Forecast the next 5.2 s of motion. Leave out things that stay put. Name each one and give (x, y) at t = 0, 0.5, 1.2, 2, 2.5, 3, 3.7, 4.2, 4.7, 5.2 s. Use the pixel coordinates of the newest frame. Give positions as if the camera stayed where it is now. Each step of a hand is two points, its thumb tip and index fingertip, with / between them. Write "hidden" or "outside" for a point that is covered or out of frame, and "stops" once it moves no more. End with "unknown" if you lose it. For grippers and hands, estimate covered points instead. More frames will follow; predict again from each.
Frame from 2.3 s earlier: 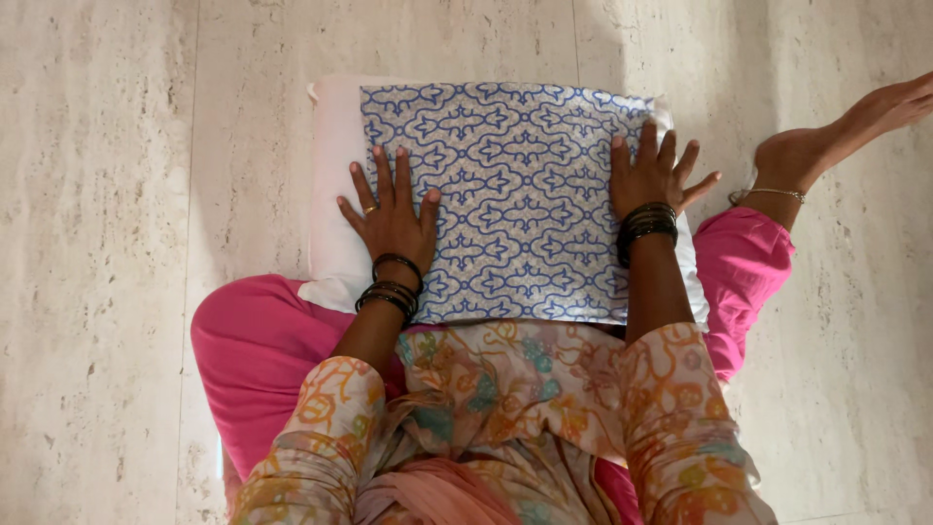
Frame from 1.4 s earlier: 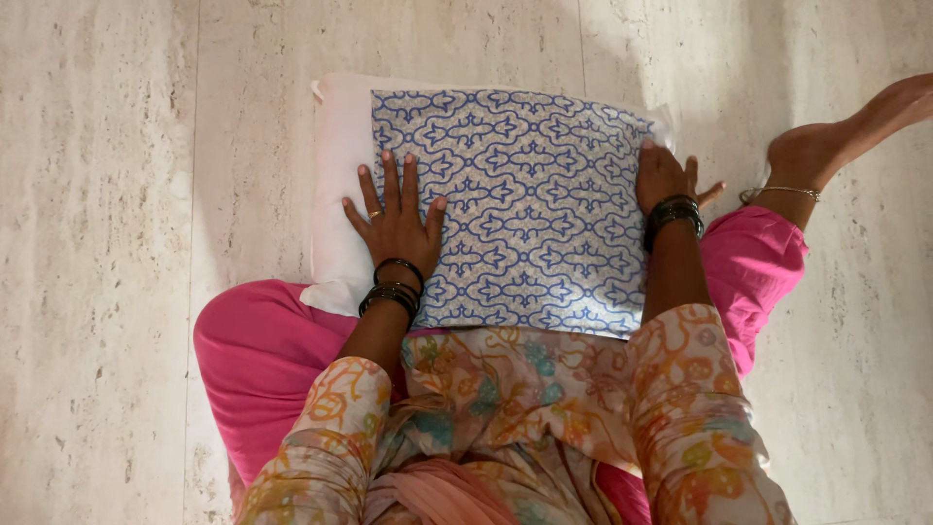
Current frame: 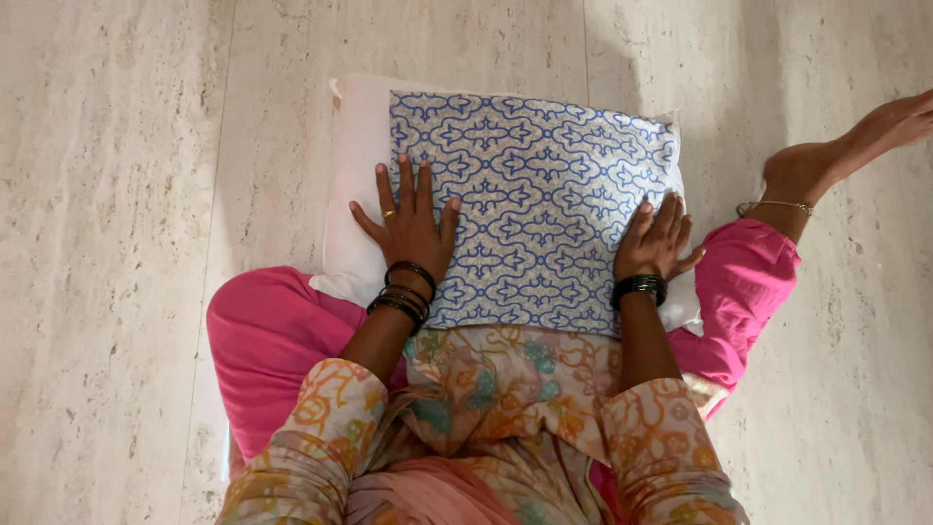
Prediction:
left hand: (454, 202)/(427, 163) (606, 246)/(607, 192) (422, 128)/(391, 105) (606, 276)/(592, 216) (508, 239)/(483, 192) (433, 200)/(399, 172) (432, 209)/(415, 174) stops
right hand: (649, 202)/(675, 192) (652, 206)/(696, 197) (651, 202)/(690, 195) (650, 208)/(683, 203) (650, 212)/(684, 205) (647, 222)/(692, 215) (418, 189)/(432, 146) (544, 126)/(571, 107) (641, 181)/(672, 170) (642, 220)/(667, 203)

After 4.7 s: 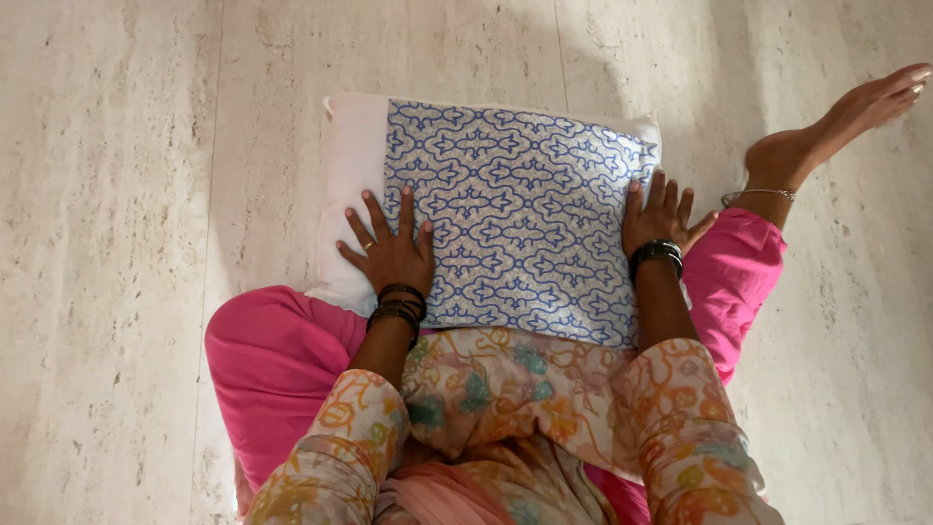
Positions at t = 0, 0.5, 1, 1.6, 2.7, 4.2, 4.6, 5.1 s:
blue and white patterned pillowcase: (519, 220) (519, 220) (519, 220) (519, 220) (558, 229) (554, 217) stops
right hand: (634, 185)/(665, 171) (637, 225)/(661, 206) (456, 273)/(463, 225) (633, 229)/(670, 215) (702, 287)/(717, 261) (550, 242)/(563, 202) (644, 219)/(683, 199) (543, 247)/(573, 211)

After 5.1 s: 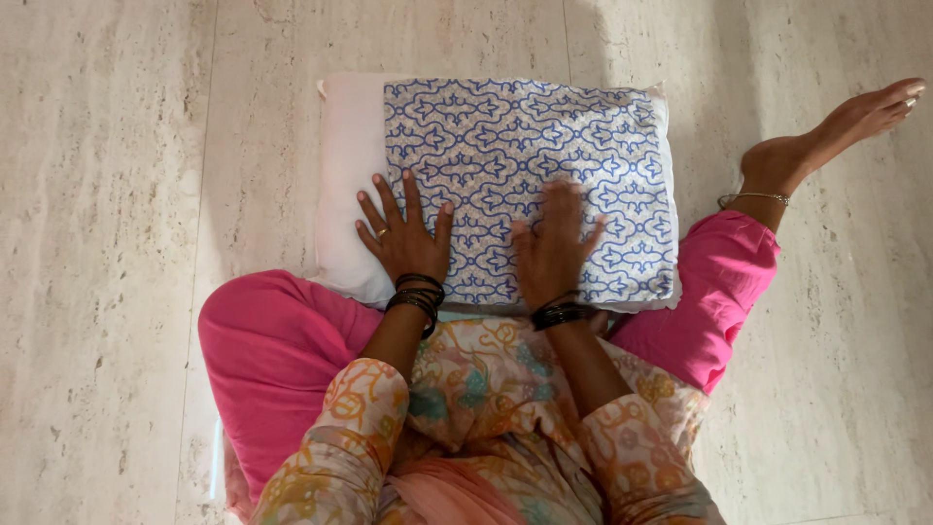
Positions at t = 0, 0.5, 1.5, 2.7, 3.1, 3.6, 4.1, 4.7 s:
left hand: (448, 207)/(408, 175) (448, 212)/(408, 179) (440, 208)/(401, 174) (597, 235)/(592, 180) (494, 133)/(462, 95) (398, 153)/(356, 127) (485, 211)/(453, 173) (524, 252)/(510, 200)
right hand: (518, 225)/(550, 189) (508, 156)/(524, 119) (645, 207)/(671, 187) (594, 213)/(629, 186) stops

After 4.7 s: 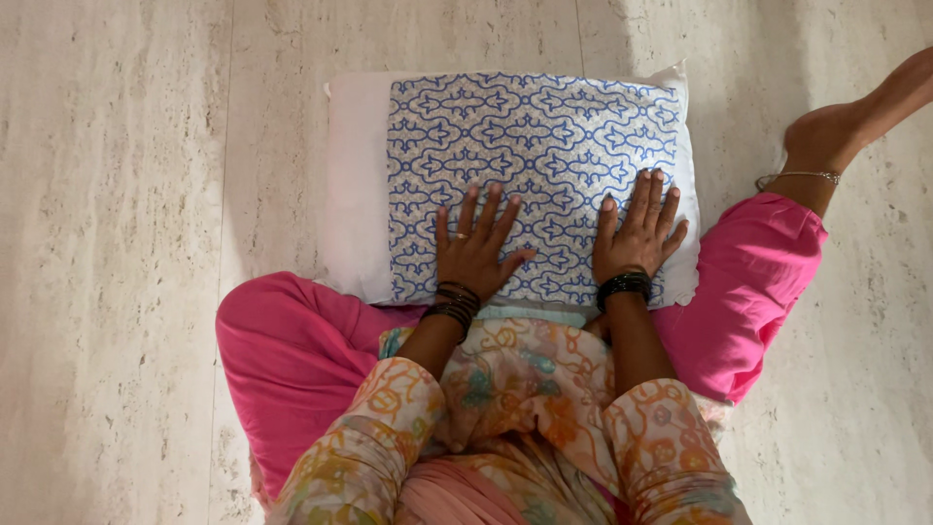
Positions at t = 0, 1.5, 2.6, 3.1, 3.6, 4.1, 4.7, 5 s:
left hand: (531, 250)/(514, 197) (406, 191)/(365, 165) (403, 186)/(361, 162) (407, 187)/(365, 161) (407, 195)/(365, 169) (411, 195)/(368, 167) (419, 198)/(378, 173) (422, 205)/(395, 202)
right hand: (610, 200)/(648, 171) (443, 281)/(426, 206) (676, 282)/(697, 224) (431, 221)/(435, 171) (536, 98)/(565, 67) (654, 146)/(684, 134) (676, 202)/(687, 195) (682, 216)/(683, 224)

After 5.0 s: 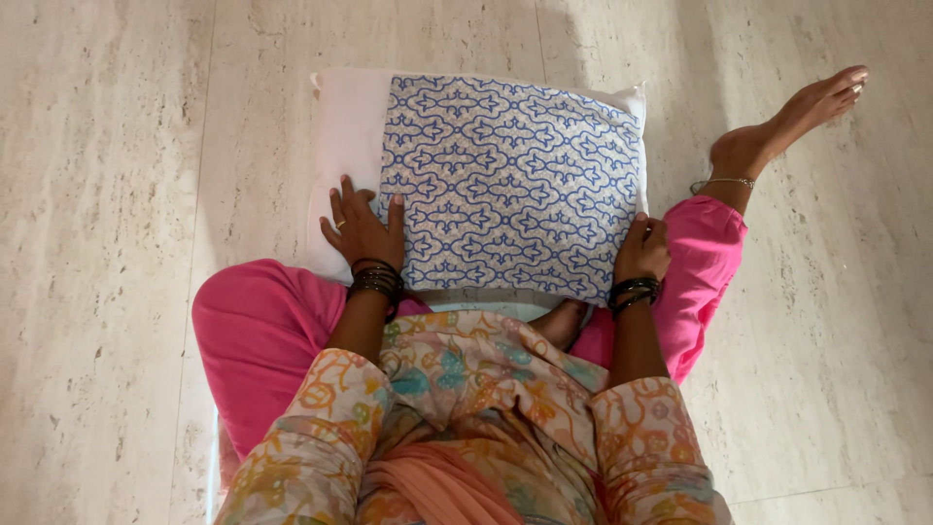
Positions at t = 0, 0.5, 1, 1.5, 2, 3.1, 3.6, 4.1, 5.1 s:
blue and white patterned pillowcase: (512, 185) (513, 196) (505, 200) (507, 228) (504, 174) (480, 152) (480, 152) (480, 152) (486, 190)
left hand: (399, 200)/(371, 196) (406, 238)/(381, 238) (383, 232)/(371, 239) (357, 257)/(359, 229) (237, 163)/(249, 76) (428, 188)/(391, 154) (424, 195)/(388, 161) (412, 193)/(381, 172) (364, 238)/(340, 219)
right hand: (643, 218)/(643, 226) (625, 248)/(637, 240) (623, 263)/(643, 243) (692, 302)/(678, 285) (859, 203)/(790, 141) (496, 178)/(514, 136) (601, 185)/(641, 172) (614, 211)/(642, 202) (616, 265)/(661, 237)

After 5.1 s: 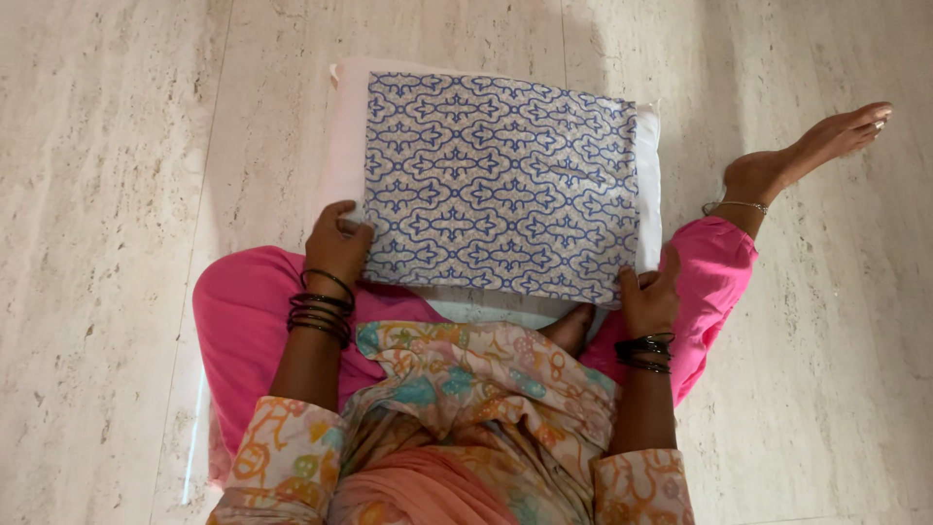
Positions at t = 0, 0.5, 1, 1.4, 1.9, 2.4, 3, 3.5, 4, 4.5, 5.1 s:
left hand: (371, 224)/(348, 203) (417, 177)/(388, 139) (414, 185)/(385, 147) (418, 187)/(390, 147) (419, 189)/(390, 151) (416, 194)/(391, 153) (415, 191)/(390, 151) (410, 190)/(384, 148) stops
right hand: (625, 272)/(673, 248) (458, 249)/(476, 204) (451, 175)/(472, 130) (571, 144)/(609, 123) (553, 152)/(602, 121) (411, 158)/(430, 111) (565, 100)/(590, 95) (632, 168)/(651, 172) (652, 208)/(652, 195) (411, 248)/(423, 198) (588, 177)/(626, 164)

